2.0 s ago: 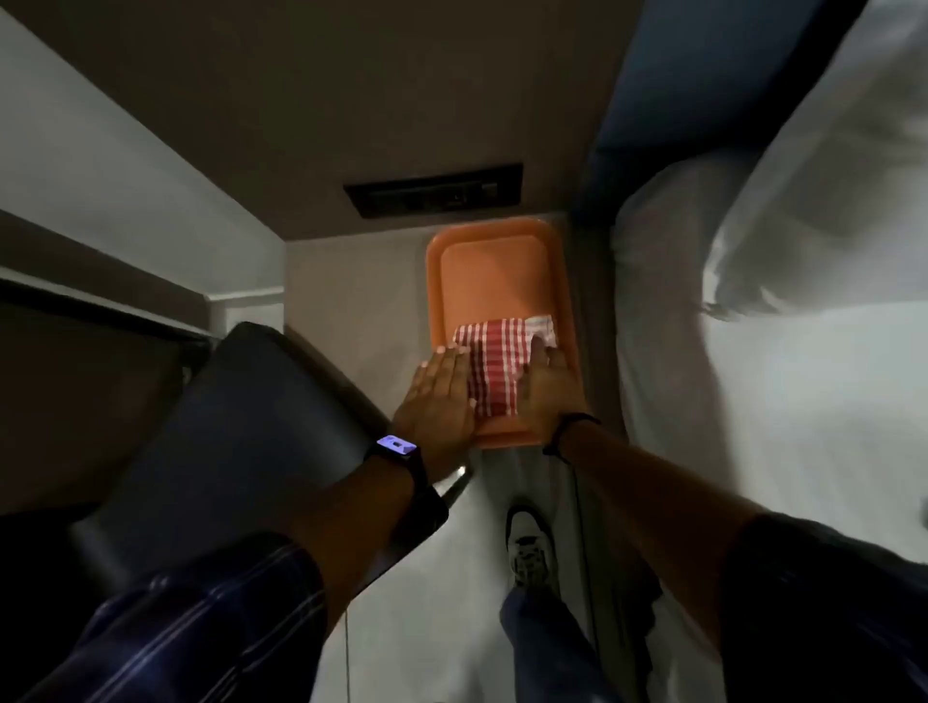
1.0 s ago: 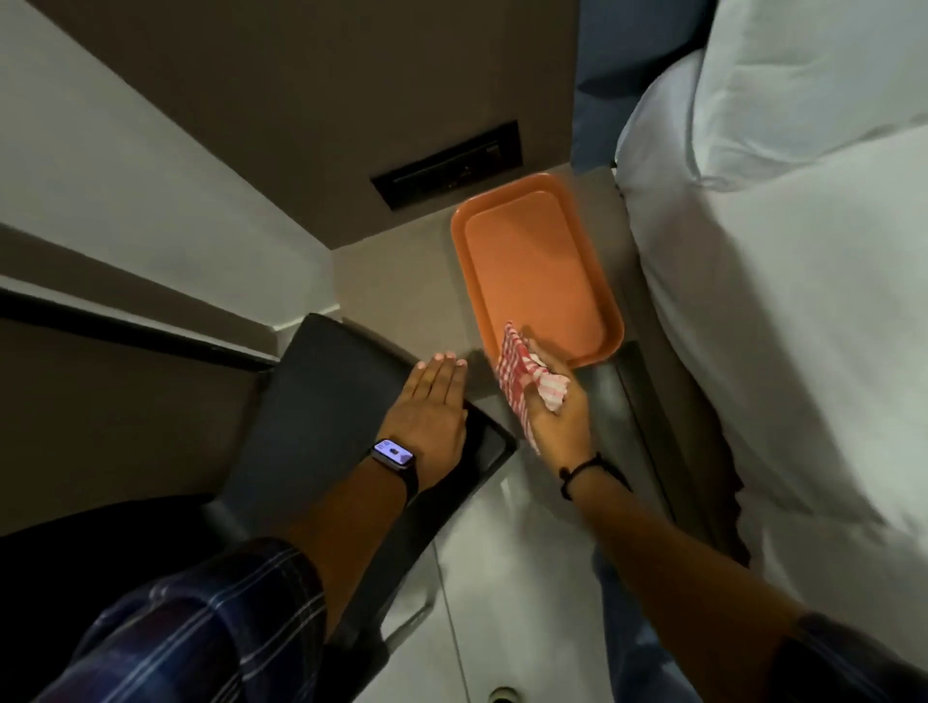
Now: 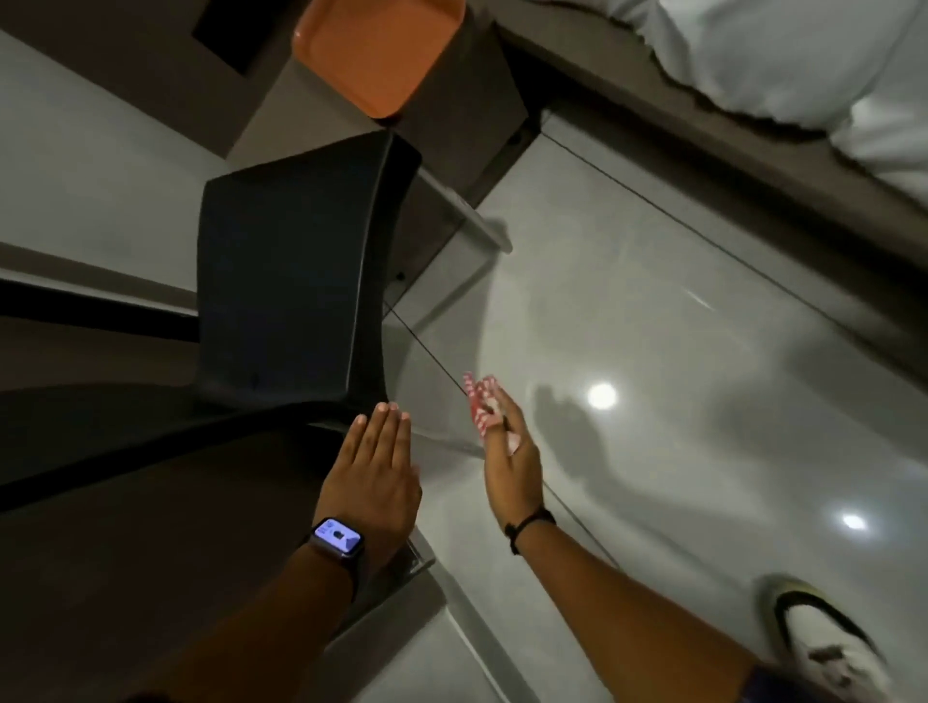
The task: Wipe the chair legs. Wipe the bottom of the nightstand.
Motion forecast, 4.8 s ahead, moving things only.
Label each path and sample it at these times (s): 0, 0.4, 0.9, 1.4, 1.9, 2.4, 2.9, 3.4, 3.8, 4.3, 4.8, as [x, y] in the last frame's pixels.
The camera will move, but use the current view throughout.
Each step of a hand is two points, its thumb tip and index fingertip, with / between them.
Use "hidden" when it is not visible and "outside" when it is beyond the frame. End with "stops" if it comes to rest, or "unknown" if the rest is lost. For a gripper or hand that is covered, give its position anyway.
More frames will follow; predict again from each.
red and white checked rag: [484, 404] [449, 430] [444, 433] [467, 440] [460, 424] [446, 427] [453, 440] [449, 443] [488, 435] [552, 201] [480, 58]
left hand: [417, 460]/[401, 407] [412, 456]/[407, 404] [407, 451]/[404, 394] [407, 440]/[401, 397] [407, 431]/[389, 398] [426, 434]/[413, 380] [409, 431]/[408, 382] [406, 430]/[405, 381] [399, 431]/[391, 388] [454, 215]/[431, 156] [405, 76]/[390, 37]
right hand: [487, 407]/[492, 376] [426, 424]/[416, 410] [419, 429]/[420, 398] [454, 433]/[437, 422] [448, 425]/[446, 399] [407, 415]/[397, 399] [453, 426]/[439, 437] [458, 429]/[444, 440] [482, 433]/[471, 444] [567, 225]/[543, 219] [495, 92]/[484, 88]

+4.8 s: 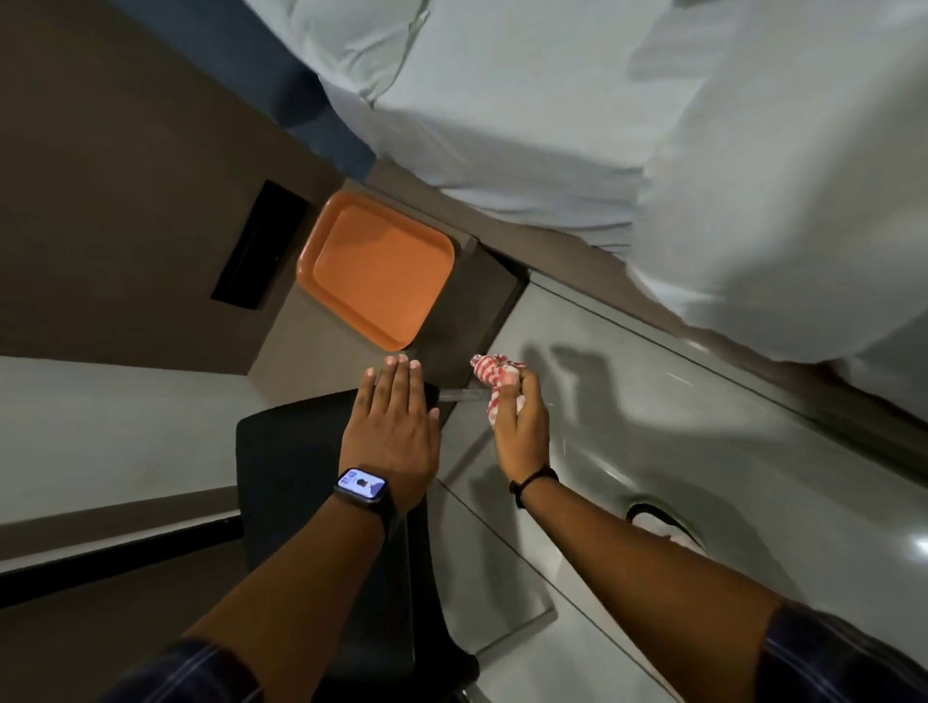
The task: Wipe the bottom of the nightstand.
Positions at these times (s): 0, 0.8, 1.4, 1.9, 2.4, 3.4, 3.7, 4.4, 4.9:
red and white checked rag: [499, 378] [478, 383] [497, 383] [481, 373] [477, 380] [451, 401] [466, 379] [467, 383] [496, 397]
left hand: [434, 403]/[410, 357] [441, 395]/[418, 360] [441, 392]/[420, 359] [443, 393]/[419, 360] [447, 392]/[422, 363] [446, 389]/[422, 359] [446, 389]/[421, 360] stops
right hand: [510, 373]/[498, 365] [484, 370]/[469, 385] [476, 388]/[466, 386] [466, 384]/[479, 357] [459, 390]/[450, 376] [452, 368]/[439, 381] [452, 386]/[441, 380] [478, 385]/[460, 385] [508, 383]/[502, 386]

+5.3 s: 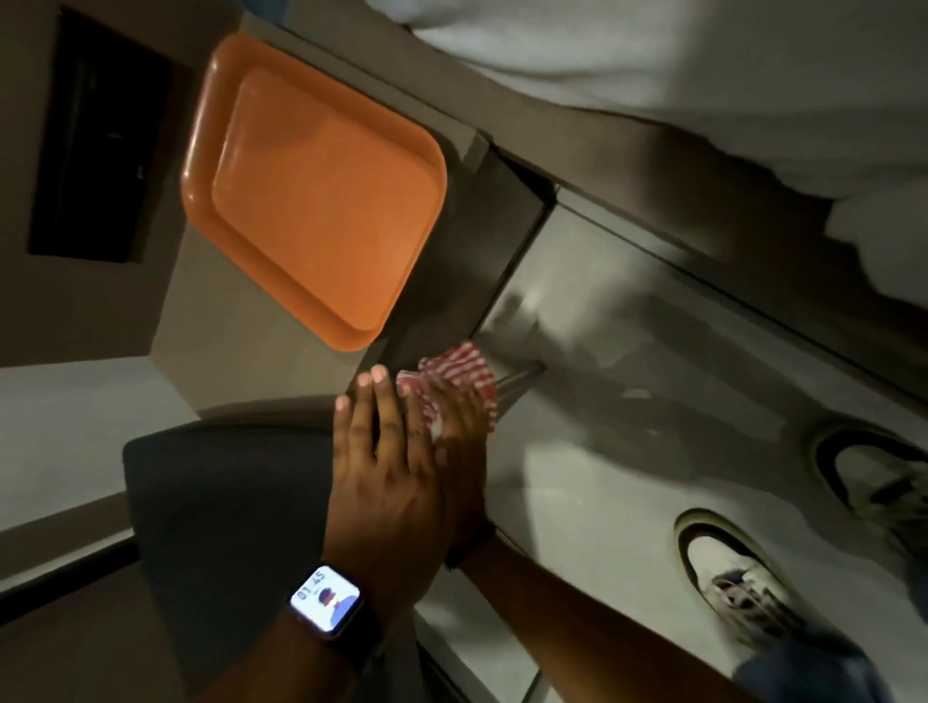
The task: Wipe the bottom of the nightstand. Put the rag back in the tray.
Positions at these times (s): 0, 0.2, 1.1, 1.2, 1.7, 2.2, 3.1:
red and white checked rag: [452, 378] [492, 400] [516, 380] [513, 378] [469, 366] outside [284, 185]
left hand: [426, 448]/[392, 393] [428, 446]/[394, 389] [430, 447]/[393, 385] [433, 450]/[394, 387] [416, 428]/[373, 365] outside [302, 239]/[235, 213]
right hand: [433, 401]/[422, 376] [417, 398]/[413, 404] [533, 362]/[513, 370] [528, 363]/[511, 364] [511, 337]/[447, 351] outside [287, 173]/[282, 115]

